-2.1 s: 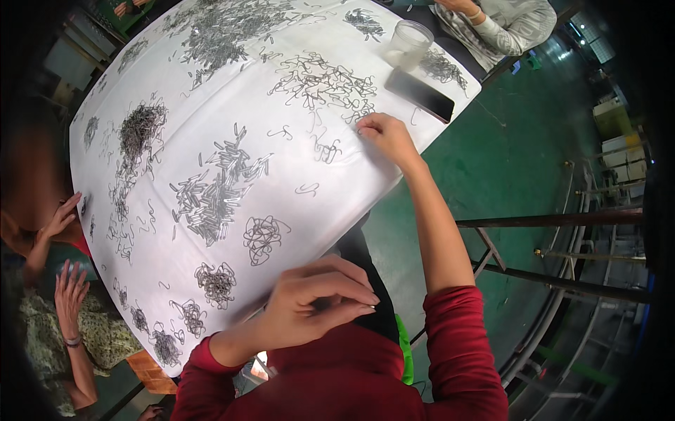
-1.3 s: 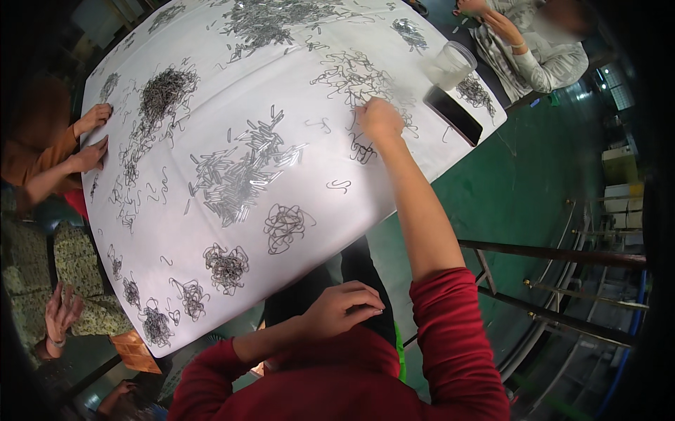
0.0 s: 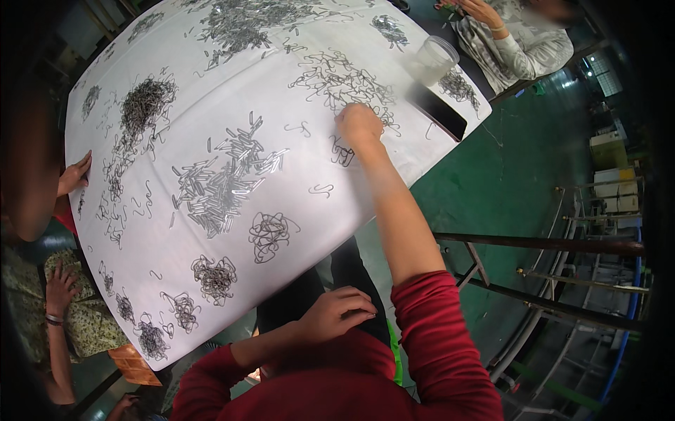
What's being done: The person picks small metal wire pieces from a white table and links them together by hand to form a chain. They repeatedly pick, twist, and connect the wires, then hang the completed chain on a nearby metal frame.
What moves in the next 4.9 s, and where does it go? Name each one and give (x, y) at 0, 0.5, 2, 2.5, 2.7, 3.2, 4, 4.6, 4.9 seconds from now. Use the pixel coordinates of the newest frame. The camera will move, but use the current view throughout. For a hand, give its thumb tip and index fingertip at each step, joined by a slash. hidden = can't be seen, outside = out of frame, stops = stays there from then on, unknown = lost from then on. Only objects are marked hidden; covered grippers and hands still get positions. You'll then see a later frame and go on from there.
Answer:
linked metal wire chain: hidden hidden hidden (369, 303) (370, 295) (370, 289) (380, 273) (378, 263) (379, 263)
S-shaped wire hook: hidden hidden (365, 175) (365, 169) (369, 201) (377, 287) (401, 265) (419, 255) (414, 251)
left hand: (370, 317)/(374, 311) (374, 319)/(377, 314) (368, 319)/(372, 314) (364, 305)/(368, 300) (362, 297)/(367, 292) (364, 288)/(369, 269) (377, 273)/(385, 247) (385, 263)/(389, 241) (384, 260)/(382, 255)
right hand: (339, 121)/(344, 119) (356, 118)/(357, 118) (369, 145)/(369, 141) (372, 170)/(372, 170) (389, 247)/(388, 245) (385, 289)/(383, 289) (401, 276)/(403, 271) (422, 268)/(424, 259) (421, 263)/(421, 251)

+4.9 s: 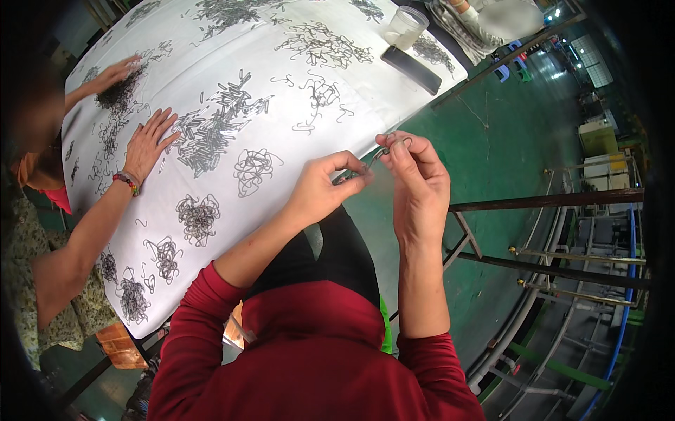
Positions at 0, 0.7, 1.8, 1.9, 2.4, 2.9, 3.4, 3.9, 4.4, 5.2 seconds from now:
linked metal wire chain: (359, 171) (357, 151) (321, 73) (324, 73) (324, 76) (321, 72) (319, 72) (336, 68) (355, 74) (415, 196)
S-shaped wire hook: (390, 147) (374, 118) (330, 35) (334, 36) (335, 38) (333, 32) (331, 30) (348, 27) hidden hidden
left hand: (365, 180)/(363, 176) (357, 165)/(355, 162) (326, 92)/(327, 88) (328, 93)/(329, 91) (327, 92)/(328, 92) (319, 91)/(326, 83) (318, 93)/(322, 78) (327, 106)/(331, 77) (338, 109)/(342, 87) (265, 100)/(266, 95)
right hand: (396, 146)/(395, 140) (383, 108)/(381, 108) (338, 23)/(337, 26) (340, 23)/(341, 27) (343, 26)/(342, 30) (340, 18)/(339, 22) (340, 14)/(337, 17) (360, 9)/(357, 10) (403, 25)/(398, 21) (439, 186)/(442, 184)

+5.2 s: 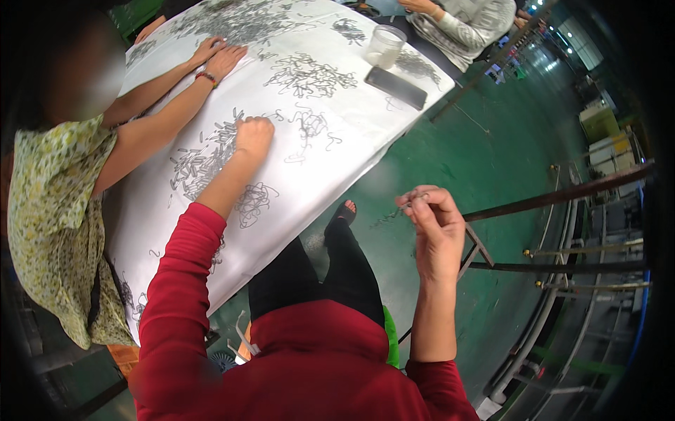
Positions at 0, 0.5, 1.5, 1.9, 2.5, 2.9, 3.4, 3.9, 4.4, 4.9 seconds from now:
linked metal wire chain: (392, 215) (375, 224) (359, 211) (361, 211) (361, 198) (359, 206) (361, 232) (345, 252) (347, 248) (347, 240)
S-shaped wire hook: (333, 140) (333, 140) (333, 140) (333, 140) (333, 140) (333, 140) (333, 140) (332, 144) (334, 164) (355, 243)
oval metal link: hidden hidden hidden (275, 157) (363, 188) (364, 193) (362, 232) (345, 252) (347, 248) (348, 240)
left hand: (259, 134)/(260, 129) (351, 171)/(349, 168) (275, 153)/(270, 150) (270, 156)/(271, 153) (349, 192)/(349, 186) (362, 193)/(361, 189) (349, 231)/(355, 226) (338, 252)/(342, 245) (335, 250)/(341, 244) (336, 244)/(342, 236)
right hand: (415, 202)/(419, 200) (389, 206)/(392, 201) (375, 189)/(378, 184) (374, 194)/(377, 189) (364, 195)/(366, 190) (357, 201)/(360, 196) (355, 232)/(356, 216) (338, 145)/(335, 140) (336, 169)/(339, 167) (360, 246)/(370, 223)

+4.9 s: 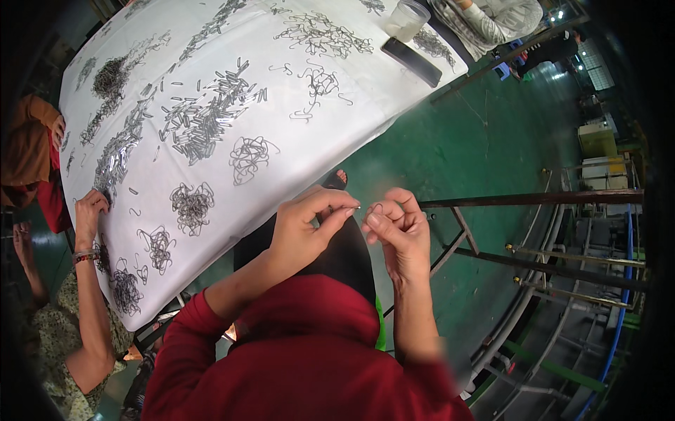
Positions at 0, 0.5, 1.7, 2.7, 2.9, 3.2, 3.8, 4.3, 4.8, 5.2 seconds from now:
linked metal wire chain: (358, 207) (351, 205) (364, 195) (377, 190) (377, 186) (378, 183) (368, 205) (351, 218) stops
S-shaped wire hook: (372, 210) (359, 201) (390, 191) hidden hidden hidden hidden hidden hidden hidden
S-shaped wire hook: hidden hidden hidden hidden hidden hidden hidden hidden (280, 74) (304, 104)
oval metal link: hidden hidden (263, 95) (381, 186) (378, 181) (380, 179) (368, 205) (351, 218) stops
left hand: (345, 211)/(352, 202) (346, 204)/(345, 186) (259, 99)/(256, 97) (374, 192)/(373, 188) (372, 187)/(373, 186) (370, 184)/(372, 180) (358, 208)/(361, 201) (344, 223)/(346, 214) (344, 230)/(347, 219) (342, 223)/(344, 217)
right hand: (373, 215)/(385, 191) (366, 207)/(388, 203) (383, 203)/(401, 212) (366, 196)/(383, 204) (365, 196)/(381, 205) (366, 194)/(382, 208) (370, 174)/(374, 173) (297, 114)/(305, 89) (288, 72)/(289, 68) (302, 101)/(306, 99)

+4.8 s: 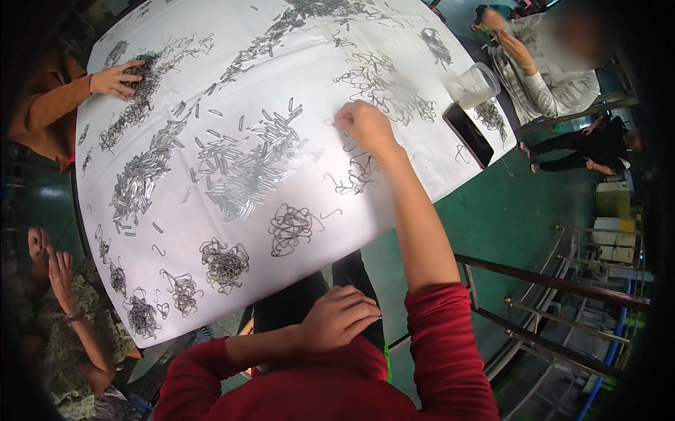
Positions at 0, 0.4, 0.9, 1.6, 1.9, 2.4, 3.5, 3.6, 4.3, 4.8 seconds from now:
linked metal wire chain: (380, 317) (381, 316) (384, 313) (385, 310) (386, 309) (379, 301) (387, 314) (388, 309) (382, 322) (377, 328)
S-shaped wire hook: (333, 123) (356, 175) (397, 298) (399, 310) (407, 316) (398, 303) hidden hidden hidden hidden
oval metal link: hidden hidden (322, 168) (322, 168) (322, 168) (319, 148) (409, 348) (410, 343) (384, 337) (376, 340)
left hand: (372, 319)/(377, 314) (373, 316)/(376, 313) (375, 310)/(381, 310) (378, 311)/(390, 304) (317, 173)/(318, 164) (307, 143)/(308, 139) (386, 316)/(392, 311) (386, 314)/(391, 309) (374, 321)/(380, 319) (367, 329)/(373, 326)
right hand: (343, 124)/(345, 118) (356, 173)/(359, 168) (406, 293)/(406, 288) (393, 312)/(397, 313) (396, 316)/(403, 317) (388, 304)/(396, 305) (375, 307)/(382, 304) (375, 306)/(382, 302) (387, 278)/(387, 269) (335, 206)/(338, 204)

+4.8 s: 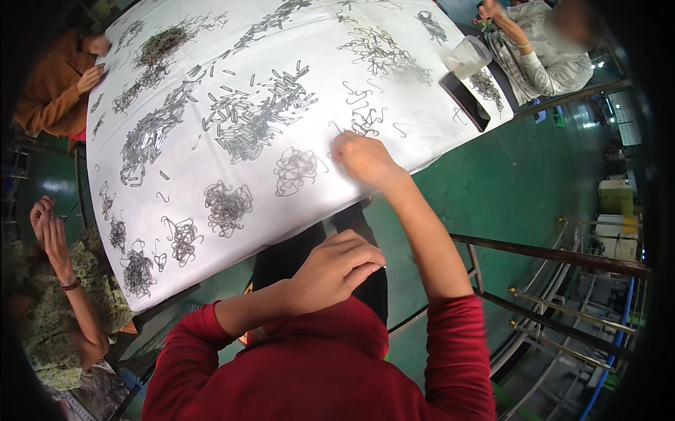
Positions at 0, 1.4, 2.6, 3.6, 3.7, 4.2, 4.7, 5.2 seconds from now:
linked metal wire chain: (384, 266) (383, 249) (372, 241) (380, 247) (380, 247) (386, 259) (385, 266) (392, 265)
S-shaped wire hook: (333, 155) (409, 259) (394, 244) hidden hidden hidden hidden hidden
S-shaped wire hook: (400, 129) (400, 129) (400, 129) (400, 129) (400, 129) (400, 129) (382, 112) (421, 194)
oval metal link: hidden hidden (295, 114) (388, 246) (388, 246) (386, 259) (385, 266) (392, 265)
left hand: (374, 268)/(380, 263) (328, 175)/(329, 162) (292, 121)/(291, 114) (380, 247)/(383, 240) (380, 245)/(383, 238) (374, 258)/(380, 254) (377, 266)/(380, 262) (379, 265)/(387, 260)
right hand: (339, 156)/(341, 154) (398, 263)/(407, 258) (384, 245)/(388, 243) (371, 248)/(378, 243) (369, 248)/(376, 244) (395, 204)/(393, 194) (381, 116)/(387, 116) (424, 190)/(432, 181)

